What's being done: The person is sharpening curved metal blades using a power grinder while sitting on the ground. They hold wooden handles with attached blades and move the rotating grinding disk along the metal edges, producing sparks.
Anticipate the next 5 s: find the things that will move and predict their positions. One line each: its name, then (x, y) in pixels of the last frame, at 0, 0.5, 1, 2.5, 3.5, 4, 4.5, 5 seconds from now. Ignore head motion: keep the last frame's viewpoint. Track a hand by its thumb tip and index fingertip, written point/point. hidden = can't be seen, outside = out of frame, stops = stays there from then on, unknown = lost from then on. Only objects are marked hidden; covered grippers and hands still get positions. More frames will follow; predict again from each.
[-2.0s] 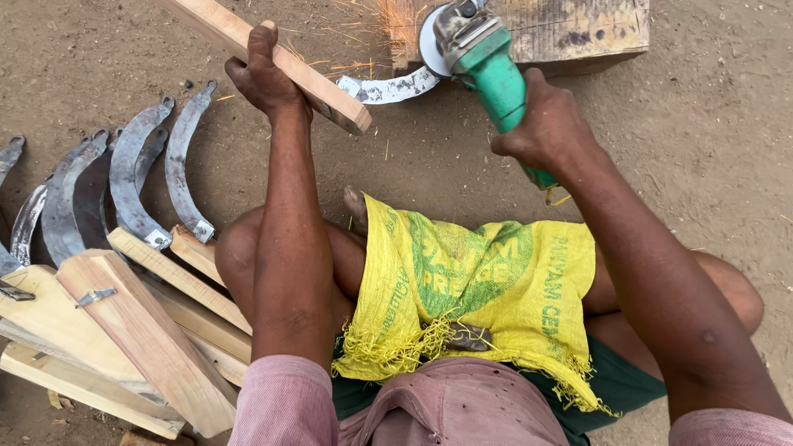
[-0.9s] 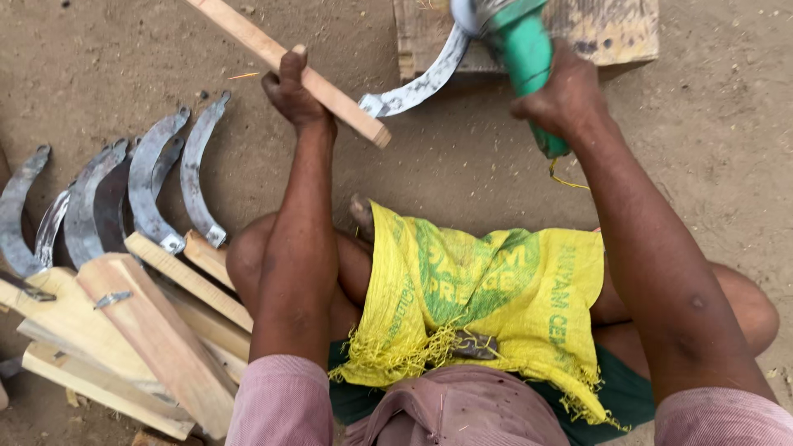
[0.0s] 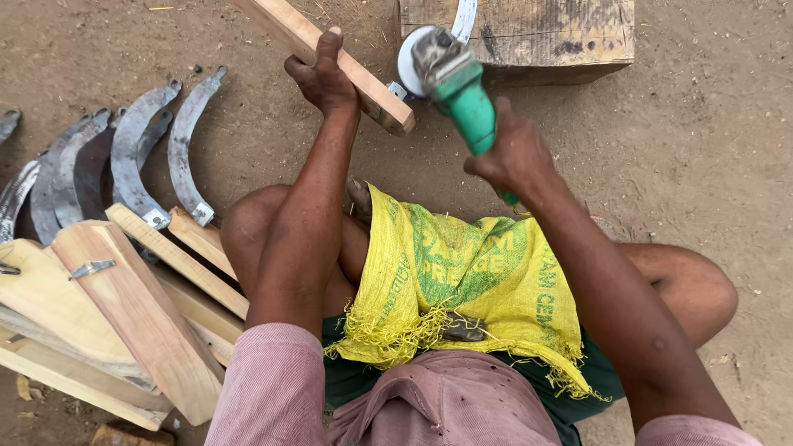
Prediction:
green angle grinder: (468, 105) (477, 112) (485, 112) (549, 35) (538, 93) (495, 111) (485, 116) (480, 116)
curved blade on pinkish wooden base: (325, 55) (330, 64) (330, 65) (307, 48) (325, 52) (334, 56) (350, 65) (352, 63)
left hand: (331, 37)/(301, 48) (327, 41)/(301, 52) (322, 42)/(299, 50) (323, 39)/(312, 47) (332, 32)/(307, 33) (321, 30)/(307, 38) (341, 30)/(299, 17) (345, 30)/(308, 24)
right hand: (474, 169)/(495, 121) (483, 175)/(508, 127) (494, 176)/(519, 122) (534, 79)/(567, 23) (525, 149)/(554, 98) (492, 176)/(520, 126) (484, 176)/(514, 119) (475, 176)/(503, 119)

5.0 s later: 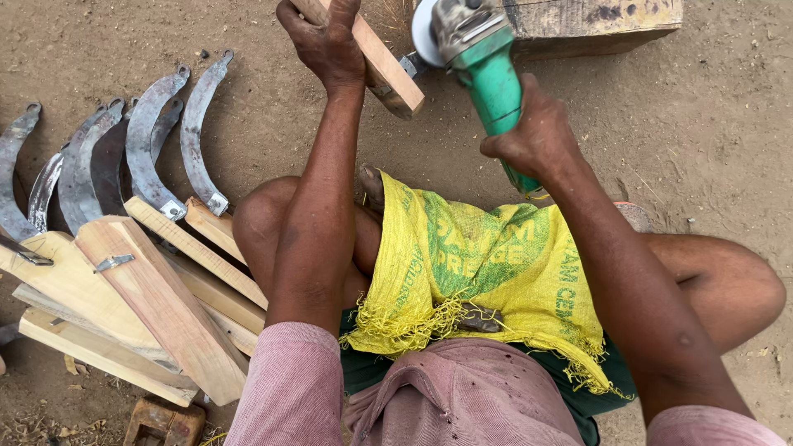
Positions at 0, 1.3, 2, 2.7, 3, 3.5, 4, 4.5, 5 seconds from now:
green angle grinder: (492, 87) outside outside outside outside (722, 47) (660, 46) (632, 44) (591, 74)
curved blade on pinkish wooden base: (354, 35) outside (310, 38) (459, 83) (414, 187) (432, 186) (459, 174) stops
left hand: outside outside (402, 39)/(350, 14) (474, 138)/(456, 29) (456, 220)/(377, 130) (455, 200)/(419, 127) (478, 193)/(447, 124) stops
right hand: (486, 152)/(517, 89) outside (746, 84)/(771, 53) (735, 85)/(760, 47) (730, 91)/(759, 52) (663, 101)/(697, 66) (618, 104)/(663, 69) (601, 103)/(649, 62) (580, 132)/(610, 80)

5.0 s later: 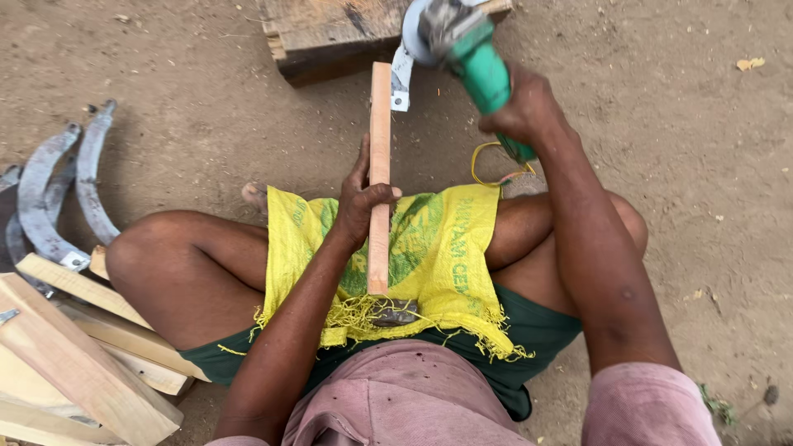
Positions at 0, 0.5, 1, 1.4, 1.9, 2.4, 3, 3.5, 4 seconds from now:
green angle grinder: (481, 72) (474, 84) (472, 89) (473, 65) (481, 63) (469, 74) (455, 93) (454, 89) (509, 43)
curved blade on pinkish wooden base: (379, 178) (377, 179) (378, 182) (382, 185) (381, 190) (383, 192) (363, 188) stops
left hand: (393, 198)/(363, 138) (391, 198)/(360, 138) (393, 197)/(359, 135) (396, 204)/(365, 145) (396, 199)/(367, 146) (398, 200)/(369, 145) (380, 201)/(347, 139) (375, 204)/(347, 144) (373, 200)/(341, 143)
right hand: (484, 125)/(501, 75) (482, 139)/(493, 92) (479, 138)/(490, 82) (472, 127)/(491, 74) (470, 119)/(496, 67) (465, 127)/(492, 83) (470, 141)/(477, 90) (466, 143)/(478, 93) (492, 97)/(522, 61)

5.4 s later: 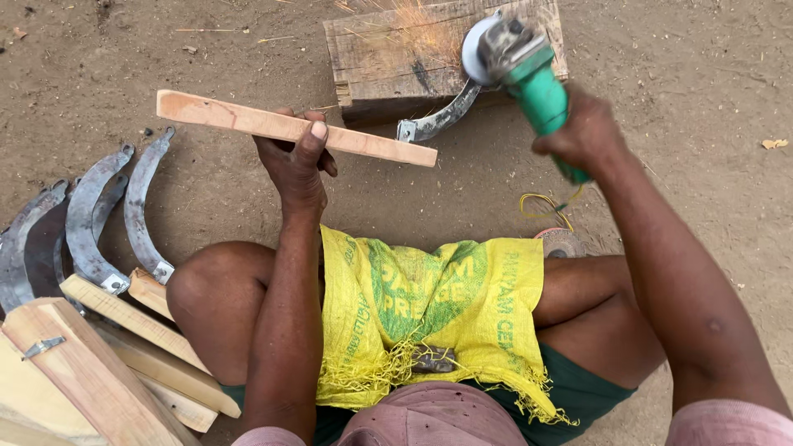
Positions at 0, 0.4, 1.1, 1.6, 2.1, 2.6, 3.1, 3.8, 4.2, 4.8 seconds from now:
green angle grinder: (538, 93) (517, 110) (563, 75) (556, 111) (497, 130) (548, 96) (682, 36) (685, 44) (685, 46) (675, 59)
curved blade on pinkish wooden base: (297, 129) (293, 125) (304, 122) (429, 236) (437, 264) (434, 280) outside outside (358, 59) (411, 61)
left hand: (317, 126)/(284, 110) (314, 122)/(278, 103) (336, 129)/(292, 94) (438, 249)/(439, 236) (452, 281)/(453, 273) (439, 281)/(442, 262) outside outside (398, 15)/outside (446, 44)/outside
right hand: (536, 150)/(559, 99) (517, 168)/(534, 116) (557, 134)/(585, 85) (555, 171)/(567, 125) (509, 183)/(515, 137) (532, 143)/(555, 113) (623, 89)/(649, 45) (629, 85)/(653, 54) (629, 91)/(656, 55) (625, 92)/(655, 57)

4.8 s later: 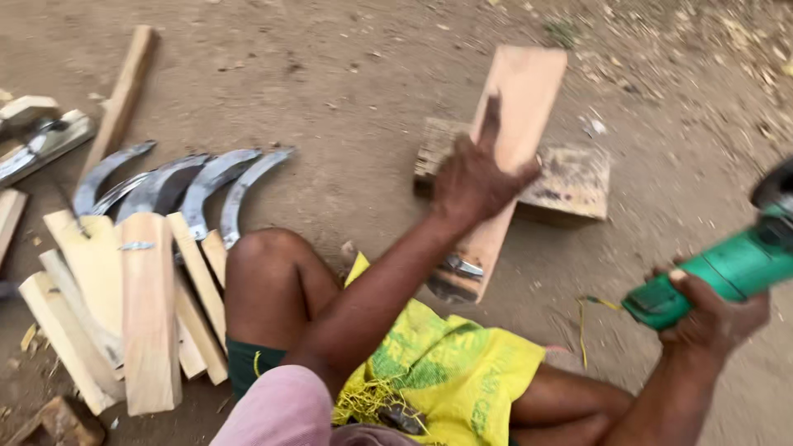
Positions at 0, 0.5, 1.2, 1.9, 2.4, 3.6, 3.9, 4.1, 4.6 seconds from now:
green angle grinder: (731, 266) (677, 257) hidden hidden hidden (645, 256) (634, 260) (610, 259) (610, 257)
curved blade on pinkish wooden base: (498, 173) (345, 223) hidden hidden hidden hidden hidden hidden hidden
curved blade on pale yellow wooden base: (68, 343) (68, 343) (68, 343) outside outside (490, 275) stops
left hand: (532, 172)/(487, 103) (327, 187)/(368, 194) (8, 328)/(45, 323) (95, 334)/(82, 356) outside (489, 311)/(479, 258) (497, 307)/(482, 260) (499, 305)/(479, 261) (498, 309)/(480, 267)
right hand: (676, 274)/(714, 257) (636, 255)/(675, 232) (298, 221)/(301, 189) (275, 226)/(275, 194) (316, 223)/(321, 190) (616, 290)/(653, 262) (610, 301)/(642, 269) (599, 304)/(629, 265) (593, 306)/(628, 270)

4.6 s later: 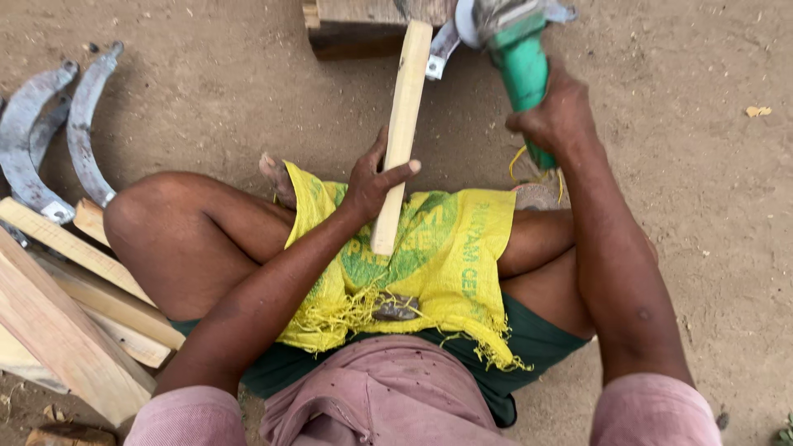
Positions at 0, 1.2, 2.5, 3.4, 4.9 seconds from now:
green angle grinder: (520, 64) (516, 68) (516, 69) (511, 50) (530, 54)
curved blade on pale yellow wooden base: (401, 136) (403, 129) (399, 134) (400, 133) (399, 117)
left hand: (416, 167)/(387, 125) (419, 164)/(392, 120) (413, 167)/(383, 128) (414, 167)/(381, 127) (557, 56)/(545, 76)
right hand: (511, 128)/(540, 74) (505, 124)/(537, 69) (508, 127)/(540, 74) (495, 102)/(533, 49) (516, 122)/(554, 54)

